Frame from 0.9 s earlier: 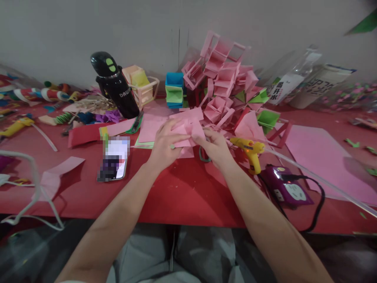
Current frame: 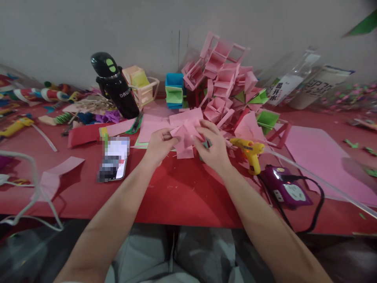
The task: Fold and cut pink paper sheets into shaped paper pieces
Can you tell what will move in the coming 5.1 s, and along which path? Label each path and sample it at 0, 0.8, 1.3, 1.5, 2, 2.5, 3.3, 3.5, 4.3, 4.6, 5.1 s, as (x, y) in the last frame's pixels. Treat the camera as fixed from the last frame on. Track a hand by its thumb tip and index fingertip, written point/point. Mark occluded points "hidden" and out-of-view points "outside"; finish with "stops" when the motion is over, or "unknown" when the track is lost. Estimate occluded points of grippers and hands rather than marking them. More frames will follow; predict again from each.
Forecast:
left hand: (183, 139)/(181, 133) (181, 134)/(181, 136) (181, 135)/(179, 138) (181, 140)/(182, 138) (180, 141)/(183, 135) (179, 141)/(185, 142) (183, 145)/(186, 143) (185, 143)/(185, 141) (182, 143)/(182, 140) stops
right hand: (192, 138)/(190, 132) (185, 143)/(179, 137) (185, 143)/(178, 139) (186, 143)/(179, 141) (185, 145)/(188, 129) (188, 144)/(192, 146) (191, 141)/(195, 143) (191, 141)/(195, 143) (189, 144)/(191, 143) (188, 145)/(189, 145) (189, 145)/(186, 146)

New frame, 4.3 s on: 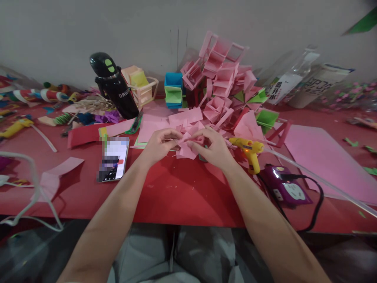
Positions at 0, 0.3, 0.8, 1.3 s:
right hand: (188, 143)/(190, 142) (187, 145)/(188, 145) (189, 145)/(186, 146) (189, 148)/(186, 149)

